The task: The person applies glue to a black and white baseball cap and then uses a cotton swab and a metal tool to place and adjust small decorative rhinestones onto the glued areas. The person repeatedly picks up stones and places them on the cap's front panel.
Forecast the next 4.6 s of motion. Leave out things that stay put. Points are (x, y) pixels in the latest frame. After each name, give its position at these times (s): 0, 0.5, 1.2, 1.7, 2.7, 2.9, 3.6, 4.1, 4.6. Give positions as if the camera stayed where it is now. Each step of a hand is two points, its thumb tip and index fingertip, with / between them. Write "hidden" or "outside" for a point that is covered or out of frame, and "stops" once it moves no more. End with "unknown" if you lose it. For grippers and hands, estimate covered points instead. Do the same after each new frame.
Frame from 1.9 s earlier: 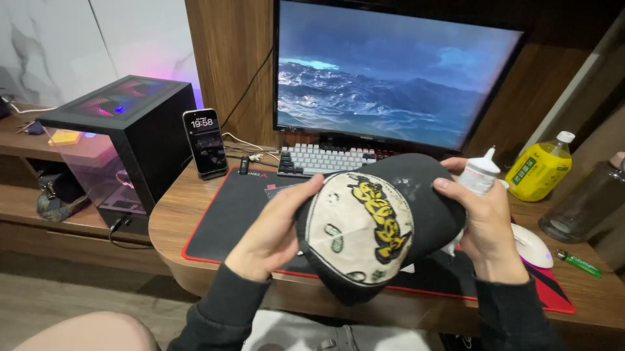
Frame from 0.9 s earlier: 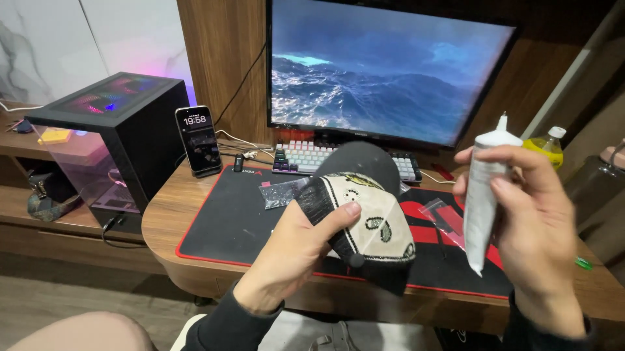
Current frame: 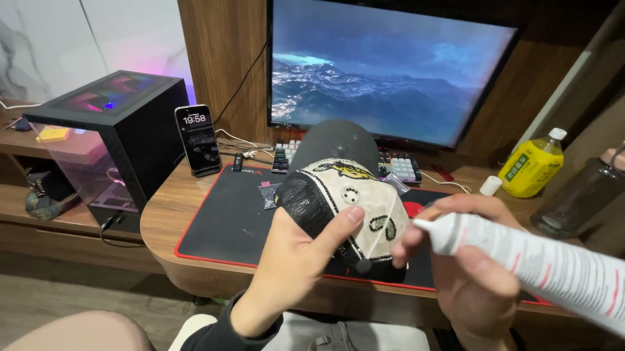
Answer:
white glue tube: (532, 261) (528, 272) (527, 264) (524, 268) stops
left hand: (357, 207)/(364, 196) (372, 219)/(381, 198) (370, 218)/(378, 200) stops
right hand: (460, 255)/(440, 212) (429, 252)/(435, 225) (428, 246)/(431, 226) (422, 246)/(428, 226) (418, 249)/(423, 225) (417, 251)/(425, 228) (416, 253)/(423, 231) (420, 249)/(425, 229) (416, 252)/(426, 230)

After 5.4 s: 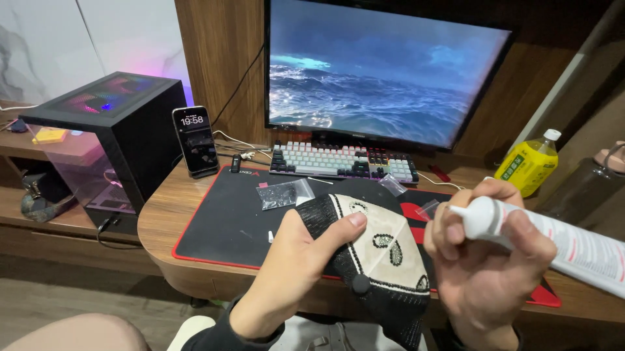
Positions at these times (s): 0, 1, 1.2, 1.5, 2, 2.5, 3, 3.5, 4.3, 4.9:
black and white baseball cap: (369, 252) (366, 249) (366, 249) (366, 247) (365, 248) (336, 226) (217, 165) (213, 165) (273, 191) (322, 210)
white glue tube: (557, 244) (525, 277) (526, 277) (525, 276) (526, 277) (569, 209) (424, 191) (409, 221) hidden hidden
cotton swab: hidden hidden hidden hidden hidden hidden (362, 234) (362, 234) (362, 234) (384, 239)
left hand: (362, 215)/(368, 226) (374, 231)/(382, 221) (375, 232)/(384, 220) (376, 230)/(384, 220) (375, 232)/(384, 225) (325, 190)/(294, 218) (192, 135)/(200, 151) (188, 134)/(194, 153) (266, 163)/(273, 181) (331, 199)/(335, 201)
right hand: (514, 215)/(480, 199) (435, 271)/(431, 246) (433, 270)/(428, 247) (432, 264)/(424, 242) (433, 268)/(427, 241) (582, 192)/(505, 217) (415, 188)/(427, 160) (392, 219)/(403, 192) (374, 213)/(376, 222) (405, 229)/(400, 227)

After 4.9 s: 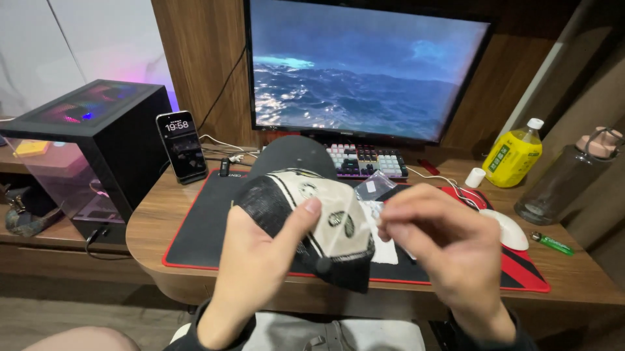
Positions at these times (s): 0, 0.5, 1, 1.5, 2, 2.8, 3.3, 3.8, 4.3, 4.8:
black and white baseball cap: (307, 210) (319, 228) (315, 221) (309, 217) stops
cotton swab: (373, 235) (425, 246) (411, 260) (403, 260) (399, 262) (400, 264) (400, 262) (402, 260) (399, 264) (401, 266)
left hand: (315, 199)/(320, 200) (335, 226)/(345, 223) (340, 232)/(346, 214) stops
right hand: (390, 225)/(385, 223) (411, 259)/(406, 241) (400, 261)/(394, 250) (389, 259)/(388, 247) (387, 260)/(384, 246) (385, 263)/(385, 248) (385, 262)/(383, 247) (390, 256)/(389, 245) (384, 263)/(382, 247) (387, 266)/(385, 249)

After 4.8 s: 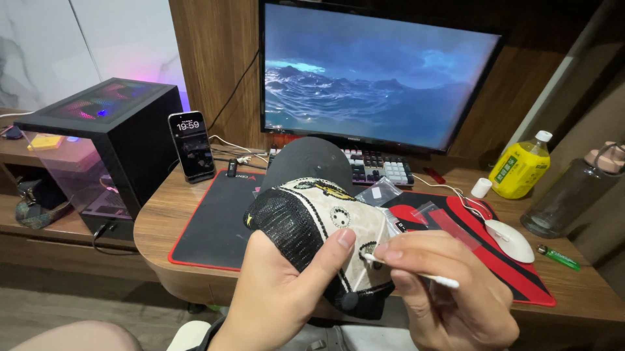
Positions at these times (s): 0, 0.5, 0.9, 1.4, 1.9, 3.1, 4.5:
black and white baseball cap: (320, 220) (322, 221) (331, 233) (280, 205) (192, 162) (197, 176) (199, 175)
cotton swab: (411, 270) (409, 266) (427, 253) (421, 175) hidden hidden hidden
white rhinestone picker pen with pink end: hidden hidden hidden (339, 239) (339, 239) (349, 217) (331, 207)
left hand: (350, 233)/(357, 214) (351, 230)/(358, 216) (347, 228)/(349, 240) (270, 161)/(262, 183) (154, 137)/(159, 155) (147, 139)/(158, 156) (152, 137)/(162, 160)
right hand: (396, 271)/(394, 254) (396, 263)/(390, 249) (419, 249)/(408, 243) (414, 177)/(409, 169) (362, 238)/(361, 227) (339, 214)/(345, 218) (319, 215)/(317, 220)

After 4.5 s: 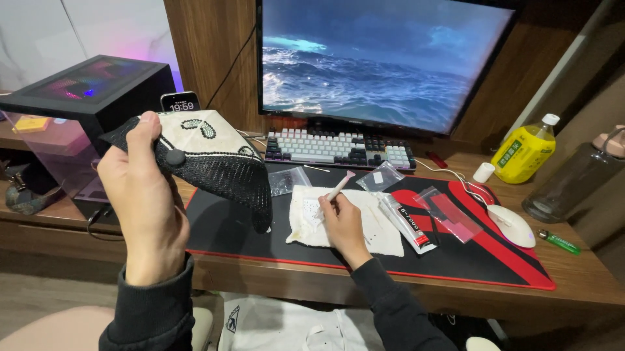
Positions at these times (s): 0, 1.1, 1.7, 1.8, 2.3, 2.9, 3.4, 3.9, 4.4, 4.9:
black and white baseball cap: (200, 158) (210, 162) (338, 203) (353, 206) stops
white rhinestone picker pen with pink end: (335, 191) (342, 191) (539, 193) (551, 211) (556, 243) (552, 251) (550, 254) (551, 256) (550, 260) (553, 255)
left hand: (149, 116)/(160, 141) (166, 119)/(183, 133) (315, 178)/(295, 209) (340, 195)/(346, 191) (371, 234)/(369, 228) (372, 236)/(371, 232) (371, 233)/(372, 227) (369, 231)/(369, 225) stops
right hand: (322, 199)/(320, 204) (328, 196)/(325, 200) (458, 189)/(457, 190) (456, 205)/(447, 199) (441, 228)/(437, 229) (436, 232)/(429, 233) (431, 233)/(423, 235) (424, 232)/(420, 233) (423, 233)/(418, 232) (430, 229)/(424, 232)

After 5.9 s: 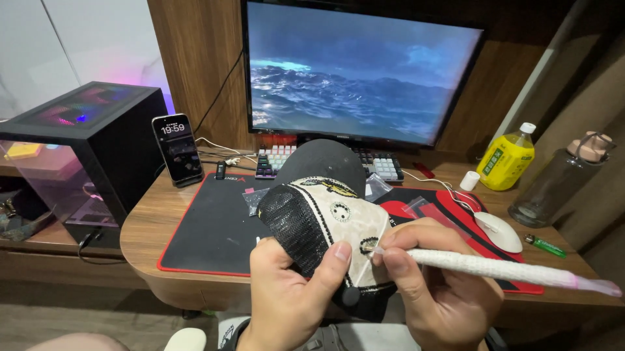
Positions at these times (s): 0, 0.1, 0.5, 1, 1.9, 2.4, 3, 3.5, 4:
black and white baseball cap: (329, 224) (329, 224) (328, 225) (350, 244) (343, 247) stops
white rhinestone picker pen with pink end: (500, 270) (500, 270) (501, 266) (506, 236) (481, 247) (479, 247) (480, 246) (482, 247) (482, 241)
left hand: (345, 245)/(348, 242) (345, 244)/(348, 243) (344, 246)/(346, 243) (332, 240)/(332, 252) (336, 238)/(335, 257) (337, 236)/(335, 254) (335, 236)/(332, 257) (334, 235)/(331, 253) (334, 235)/(337, 246)
right hand: (393, 249)/(391, 242) (393, 248)/(391, 243) (400, 244)/(394, 246) (429, 241)/(421, 244) (384, 244)/(387, 249) (385, 243)/(383, 252) (387, 241)/(385, 250) (386, 240)/(387, 249) (395, 239)/(393, 246)

